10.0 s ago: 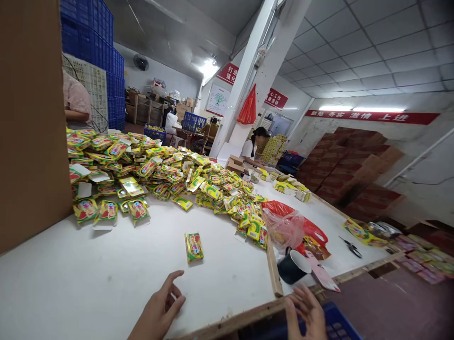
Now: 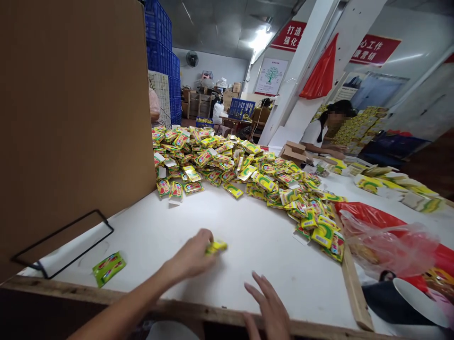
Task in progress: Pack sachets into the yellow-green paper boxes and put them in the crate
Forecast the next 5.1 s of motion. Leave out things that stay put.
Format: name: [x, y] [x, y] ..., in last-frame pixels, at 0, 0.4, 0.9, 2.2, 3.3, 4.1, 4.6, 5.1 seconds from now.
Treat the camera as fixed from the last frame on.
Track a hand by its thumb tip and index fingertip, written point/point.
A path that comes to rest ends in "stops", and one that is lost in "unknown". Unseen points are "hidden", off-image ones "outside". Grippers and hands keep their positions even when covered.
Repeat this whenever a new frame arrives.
yellow-green paper box: [216, 247] [233, 281] [226, 283] [285, 307] hidden hidden hidden hidden
yellow-green paper box: hidden hidden hidden hidden [251, 248] [229, 264] [227, 268] [231, 272]
left hand: [213, 251]/[210, 243] [229, 268]/[227, 252] [226, 271]/[225, 265] [222, 263]/[221, 255] [226, 260]/[224, 259] [221, 259]/[212, 245] [220, 262]/[214, 249] [226, 272]/[220, 254]

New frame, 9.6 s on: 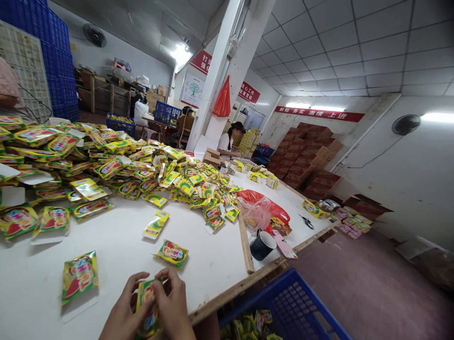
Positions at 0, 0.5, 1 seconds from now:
right hand: [160, 281]/[155, 280] [166, 276]/[163, 276] [166, 275]/[163, 274]

